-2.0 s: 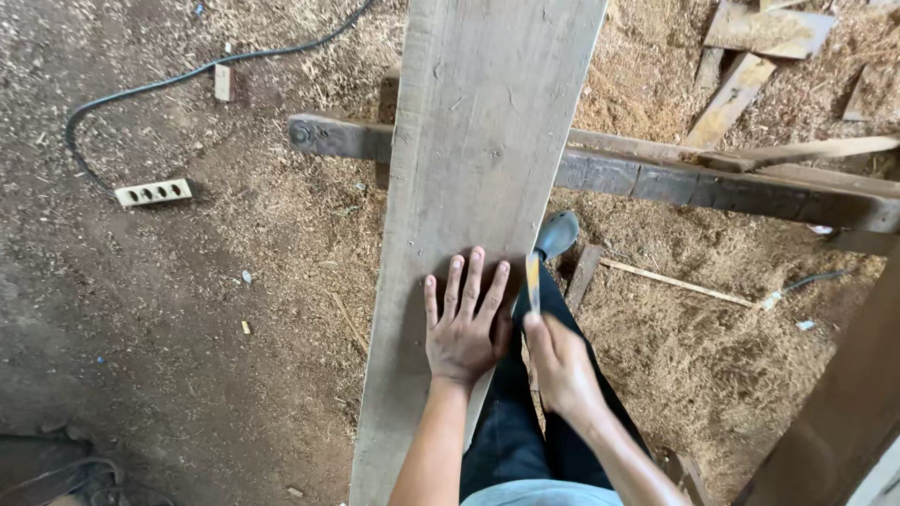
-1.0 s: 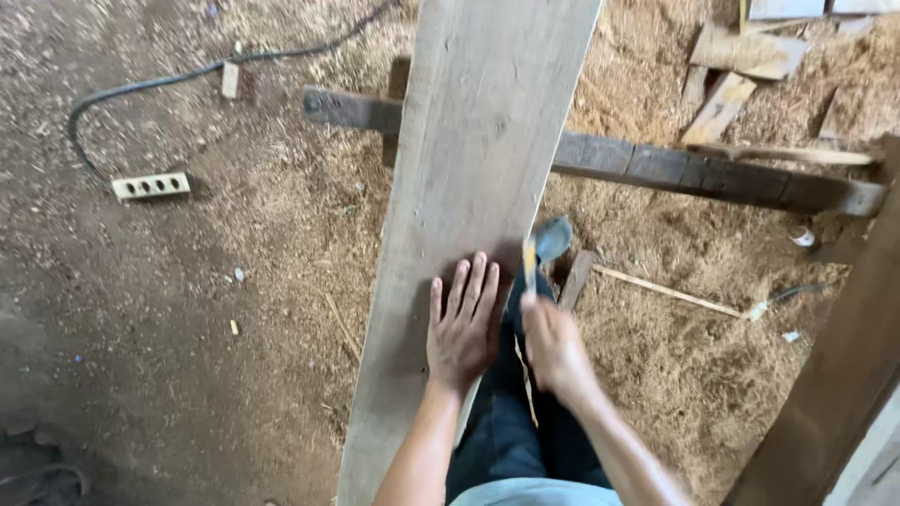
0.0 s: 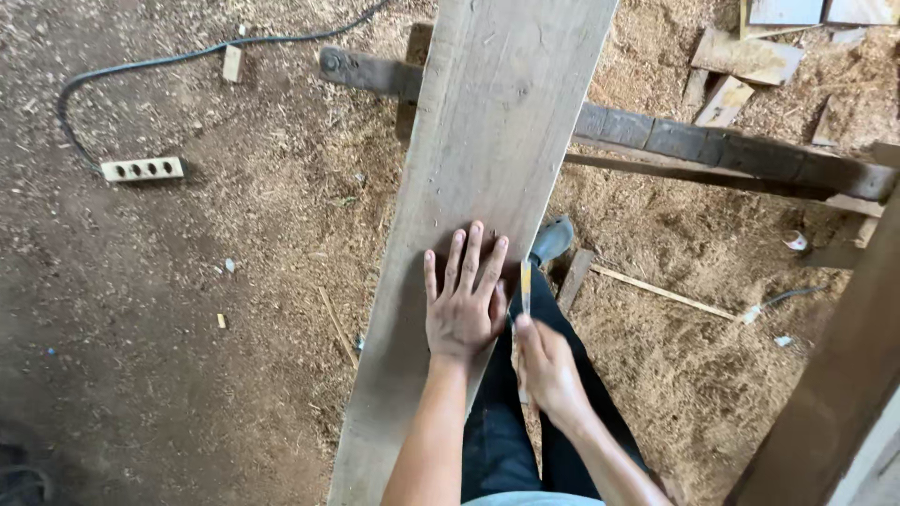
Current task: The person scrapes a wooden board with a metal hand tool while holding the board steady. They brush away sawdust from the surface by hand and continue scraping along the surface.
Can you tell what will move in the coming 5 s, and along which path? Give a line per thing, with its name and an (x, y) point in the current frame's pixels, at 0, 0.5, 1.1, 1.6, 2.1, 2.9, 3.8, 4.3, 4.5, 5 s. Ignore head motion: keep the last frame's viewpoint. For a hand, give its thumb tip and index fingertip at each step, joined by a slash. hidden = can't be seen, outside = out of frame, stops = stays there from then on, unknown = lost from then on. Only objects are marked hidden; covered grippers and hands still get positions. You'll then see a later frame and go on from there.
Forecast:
rusty metal scraper: (526, 295) (524, 275) (523, 255) (525, 305) (520, 289) (521, 319) (512, 329) (516, 316) (515, 330) (525, 288)
right hand: (526, 302)/(522, 340) (523, 316)/(518, 352) (516, 297)/(516, 327) (514, 303)/(515, 329) (520, 321)/(520, 351) (519, 324)/(515, 351) (507, 357)/(505, 386) (508, 350)/(508, 373) (508, 364)/(508, 368) (503, 347)/(500, 353)

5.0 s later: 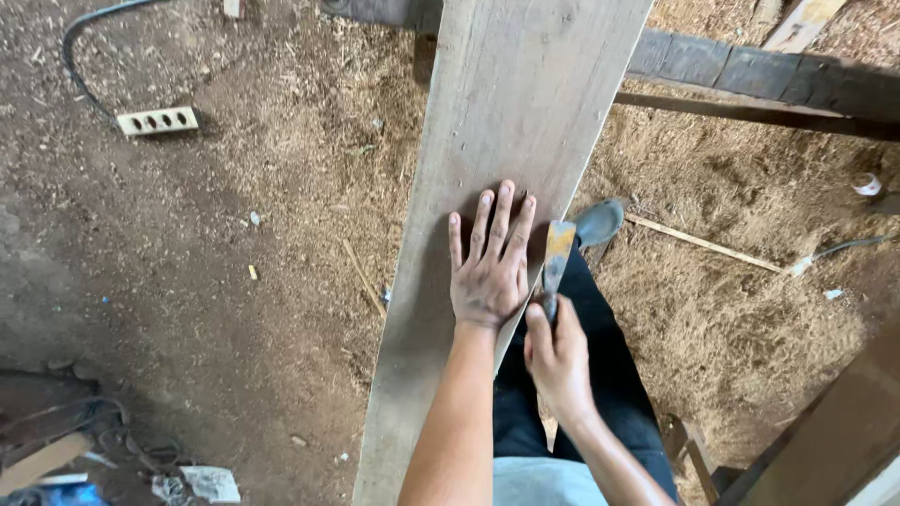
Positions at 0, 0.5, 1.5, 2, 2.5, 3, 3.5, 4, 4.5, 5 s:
rusty metal scraper: (554, 264) (554, 279) (561, 254) (563, 273) (572, 224) (571, 251) (592, 171) (588, 195) (576, 214) (547, 280)
right hand: (529, 326)/(526, 332) (539, 333)/(531, 339) (546, 305)/(543, 331) (550, 300)/(546, 320) (555, 279)/(558, 303) (564, 274)/(555, 292) (582, 238)/(571, 260) (580, 230)/(571, 252) (563, 280)/(560, 307) (537, 300)/(533, 318)

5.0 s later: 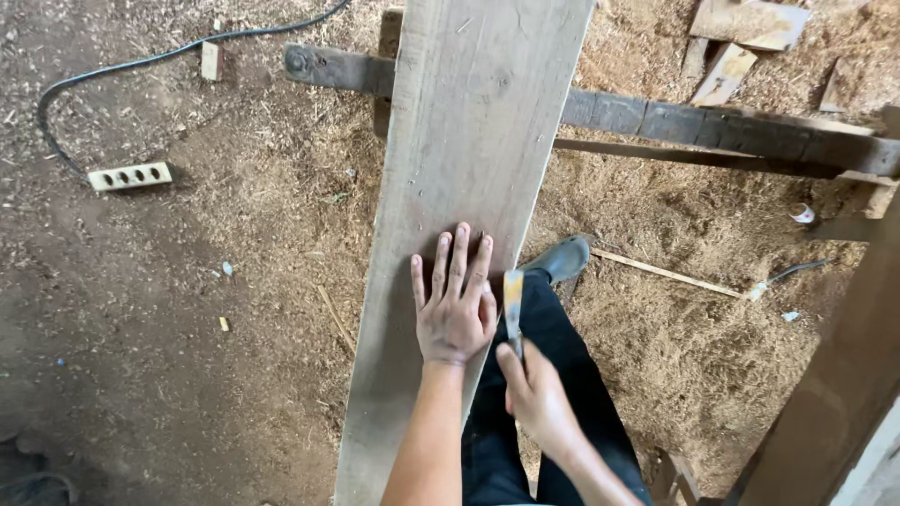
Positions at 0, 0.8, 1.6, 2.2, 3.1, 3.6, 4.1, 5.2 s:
rusty metal scraper: (512, 308) (508, 316) (511, 326) (507, 289) (505, 319) (502, 320) (511, 295) (509, 277)
left hand: (480, 280)/(484, 235) (481, 291)/(485, 264) (470, 322)/(467, 285) (471, 321)/(474, 284) (470, 315)/(476, 271) stops
right hand: (503, 328)/(501, 345) (501, 351)/(494, 368) (506, 360)/(503, 378) (494, 335)/(498, 350) (493, 359)/(499, 375) (504, 355)/(498, 377) (506, 334)/(499, 354) (506, 320)/(504, 350)

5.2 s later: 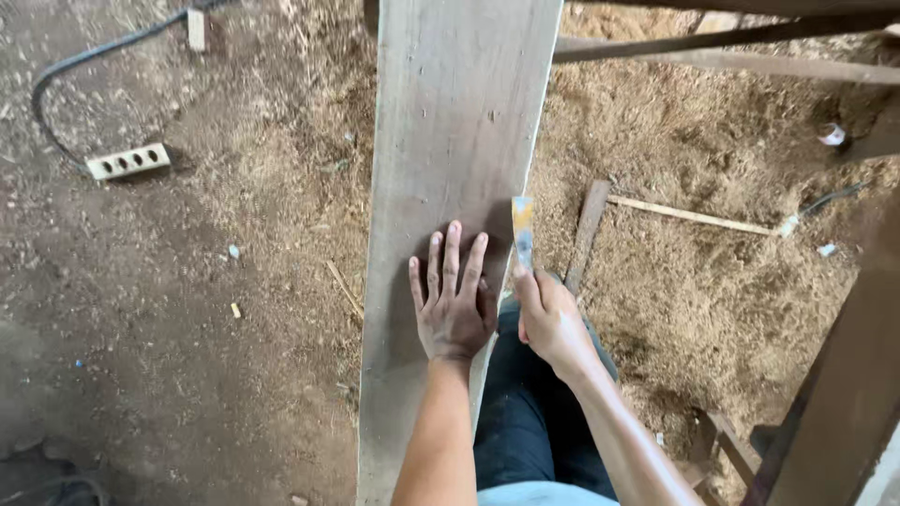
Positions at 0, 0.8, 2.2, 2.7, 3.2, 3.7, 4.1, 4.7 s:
rusty metal scraper: (523, 238) (518, 242) (517, 276) (523, 257) (520, 285) (510, 256) (517, 276) (516, 273)
right hand: (524, 284)/(524, 316) (522, 281)/(525, 312) (521, 309)/(522, 341) (521, 301)/(518, 335) (519, 298)/(518, 332) (512, 300)/(511, 331) (519, 308)/(516, 341) (515, 302)/(517, 337)

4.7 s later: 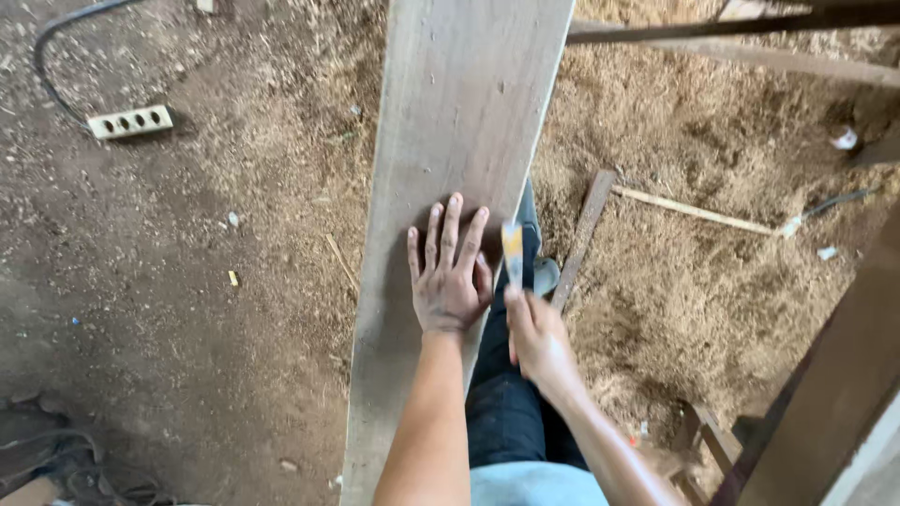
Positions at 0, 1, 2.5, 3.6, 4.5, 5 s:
rusty metal scraper: (513, 260) (523, 244) (518, 270) (517, 277) (520, 279) (509, 278)
right hand: (511, 288)/(510, 323) (517, 286)/(515, 321) (519, 304)/(515, 338) (514, 285)/(514, 320) (516, 299)/(514, 333) (507, 309)/(506, 343)

